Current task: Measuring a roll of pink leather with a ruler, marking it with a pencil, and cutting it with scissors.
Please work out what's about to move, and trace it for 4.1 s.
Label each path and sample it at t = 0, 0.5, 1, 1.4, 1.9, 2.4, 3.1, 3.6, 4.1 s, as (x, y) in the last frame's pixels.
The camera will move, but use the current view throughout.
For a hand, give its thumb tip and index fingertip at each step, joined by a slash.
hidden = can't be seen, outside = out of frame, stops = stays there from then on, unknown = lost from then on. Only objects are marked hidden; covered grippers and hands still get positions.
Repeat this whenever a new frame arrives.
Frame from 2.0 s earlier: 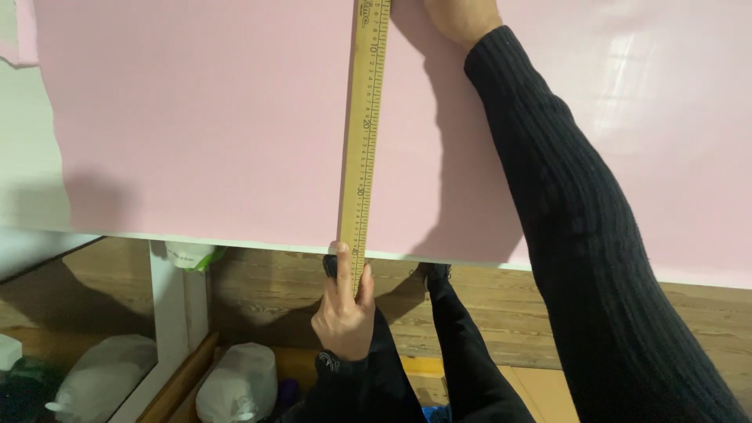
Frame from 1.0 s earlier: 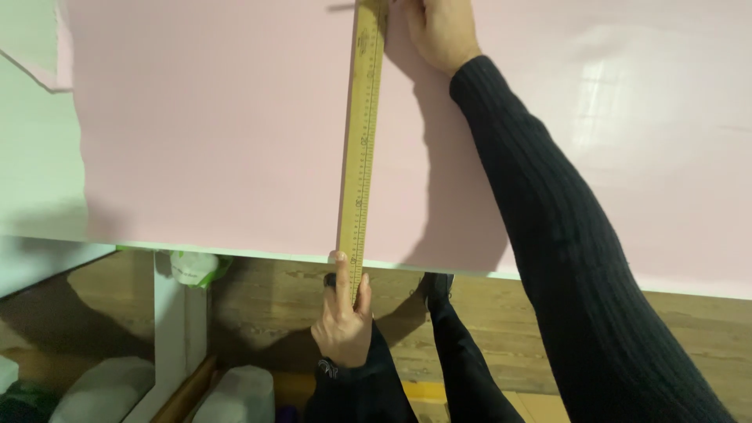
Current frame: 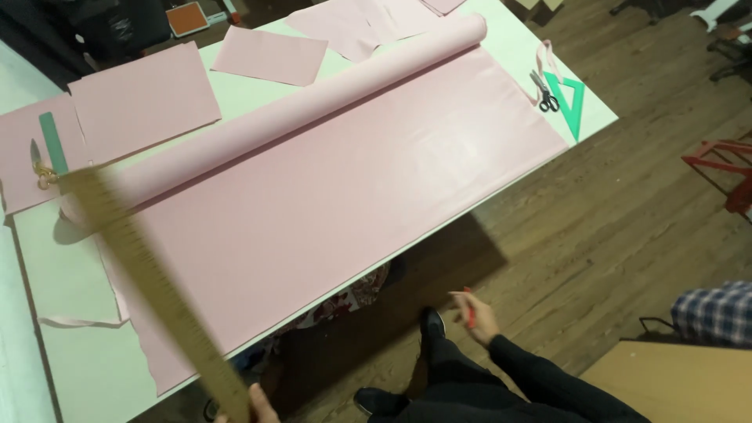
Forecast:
long wooden ruler: (165, 305) (165, 369) (399, 299) (368, 263) (360, 276) (346, 309) (330, 322) (339, 299) (404, 291)
red pencil: (470, 308) (387, 345) (461, 356) (422, 311) (413, 328) (404, 361) (398, 403) (415, 415) (453, 420)
left hand: (256, 384)/(230, 395) (313, 351)/(291, 332) (282, 349)/(255, 333) (232, 309)/(200, 296) (263, 240)/(237, 227) (296, 247)/(274, 229) (274, 252)/(251, 228) (269, 265)/(236, 237) (266, 258)/(233, 233)
right hand: (456, 305)/(449, 297) (367, 358)/(365, 331) (440, 338)/(452, 346) (400, 305)/(420, 311) (389, 327)/(412, 332) (385, 362)/(405, 363) (371, 409)/(388, 398) (396, 421)/(405, 400) (437, 407)/(443, 396)

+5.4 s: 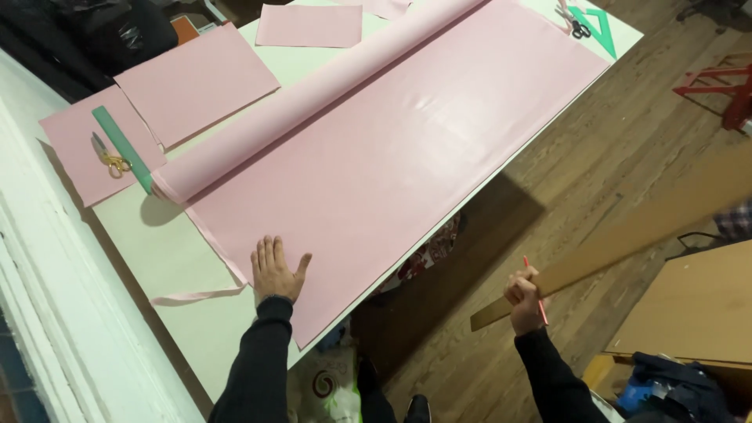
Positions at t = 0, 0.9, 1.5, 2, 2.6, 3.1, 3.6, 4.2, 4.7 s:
long wooden ruler: (611, 247) (460, 274) (367, 300) (360, 298) (358, 297) (347, 315) (347, 308) (350, 308) (348, 293)
red pencil: (536, 291) (506, 392) (441, 375) (424, 378) (433, 378) (435, 386) (445, 329) (369, 230) (364, 196)
left hand: (308, 254)/(274, 235) (312, 244)/(269, 219) (288, 248)/(254, 234) (314, 226)/(291, 205) (316, 233)/(287, 215) (309, 242)/(276, 216) (308, 238)/(273, 215) (312, 236)/(280, 213) (313, 231)/(278, 207)
right hand: (515, 279)/(518, 286) (489, 388)/(493, 373) (421, 384)/(428, 352) (406, 389)/(406, 349) (416, 392)/(411, 352) (411, 400)/(406, 365) (440, 317)/(423, 310) (345, 214)/(348, 213) (344, 190)/(346, 188)

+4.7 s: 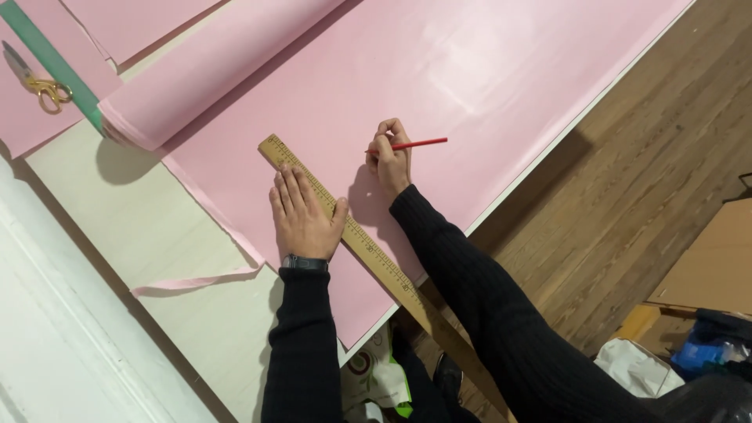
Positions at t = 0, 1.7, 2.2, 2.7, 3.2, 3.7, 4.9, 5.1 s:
long wooden ruler: (394, 280) (403, 272) (401, 264) (388, 266) (362, 278) (338, 264) (340, 261) (349, 264)
red pencil: (408, 145) hidden hidden hidden hidden (263, 130) (266, 130) (271, 120)
left hand: (341, 198)/(291, 167) (379, 234)/(323, 170) (375, 233)/(316, 167) (366, 236)/(301, 174) (344, 248)/(277, 188) (334, 243)/(268, 187) (338, 241)/(273, 184) (340, 240)/(273, 181)

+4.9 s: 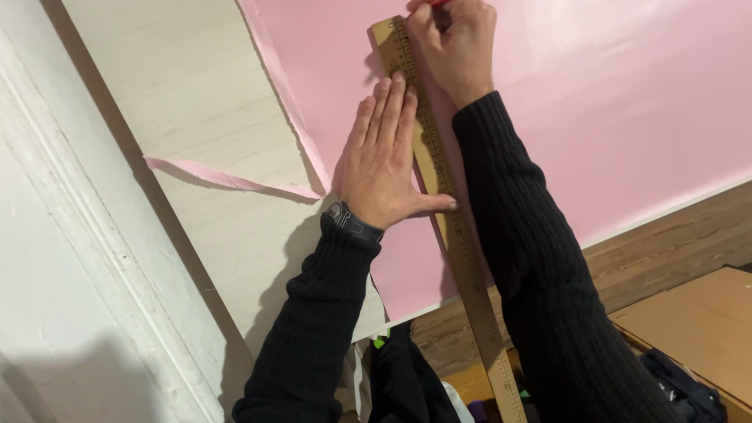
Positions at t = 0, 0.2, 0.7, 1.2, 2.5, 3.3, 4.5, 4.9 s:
long wooden ruler: (454, 235) (466, 245) (512, 259) outside outside outside outside outside
red pencil: (432, 5) outside outside outside outside outside outside outside
left hand: (457, 207)/(407, 91) (464, 210)/(413, 90) (527, 193)/(475, 51) (642, 215)/(558, 165) outside outside outside outside
right hand: outside/(417, 8) (453, 1)/(443, 4) (556, 392)/(546, 392) outside outside outside outside outside

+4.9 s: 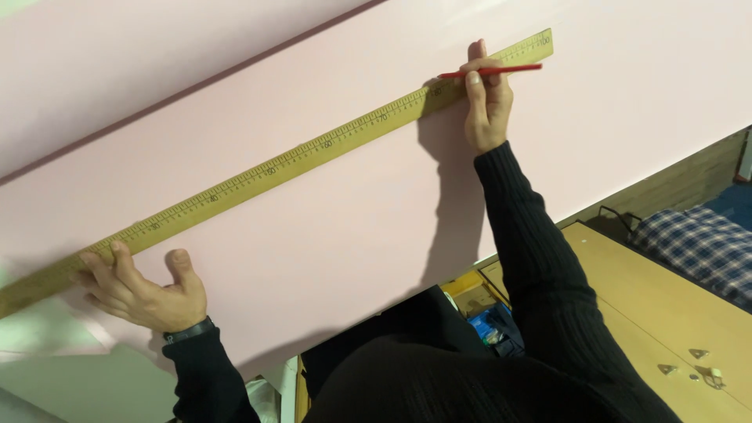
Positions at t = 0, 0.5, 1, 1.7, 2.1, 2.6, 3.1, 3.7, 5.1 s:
long wooden ruler: (276, 172) (272, 178) (268, 174) (228, 203) (189, 233) (253, 202) (262, 175) (298, 153) (372, 149)
red pencil: (490, 72) (485, 65) (450, 53) (134, 211) (43, 275) (147, 201) (625, 208) (588, 334) (610, 222)
left hand: (180, 250)/(116, 241) (167, 249)/(117, 252) (168, 235)/(112, 253) (178, 245)/(119, 263) (131, 275)/(102, 272) (162, 255)/(130, 259) (196, 215)/(143, 224) (260, 200)/(215, 189) (310, 220)/(253, 215)
right hand: (468, 75)/(460, 75) (473, 70)/(465, 65) (433, 60)/(430, 61) (132, 227)/(142, 225) (45, 285)/(36, 281) (157, 223)/(149, 215) (623, 200)/(619, 188) (586, 323)/(593, 315) (591, 219)/(598, 204)

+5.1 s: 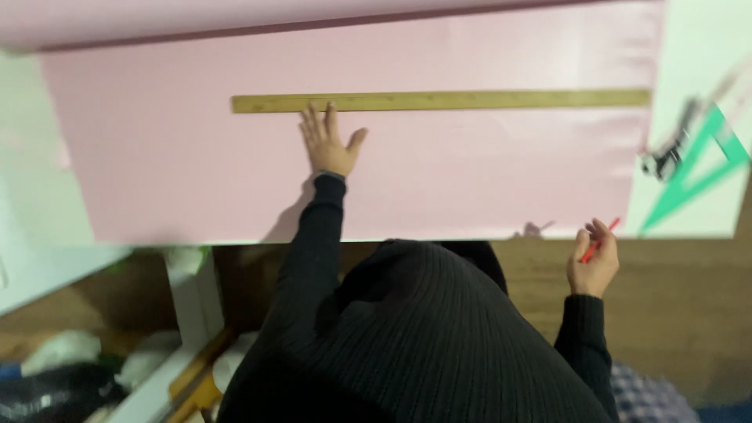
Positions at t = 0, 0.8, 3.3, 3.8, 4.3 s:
long wooden ruler: (441, 100) (436, 118) (498, 153) (489, 148) (472, 142)
red pencil: (599, 241) (605, 138) (619, 189) (622, 188) (627, 190)
left hand: (366, 132)/(329, 104) (352, 126)/(292, 116) unknown
right hand: (584, 232)/(594, 223) (574, 148)/(597, 126) (595, 188)/(618, 171) (598, 186)/(622, 170) (604, 187)/(629, 172)

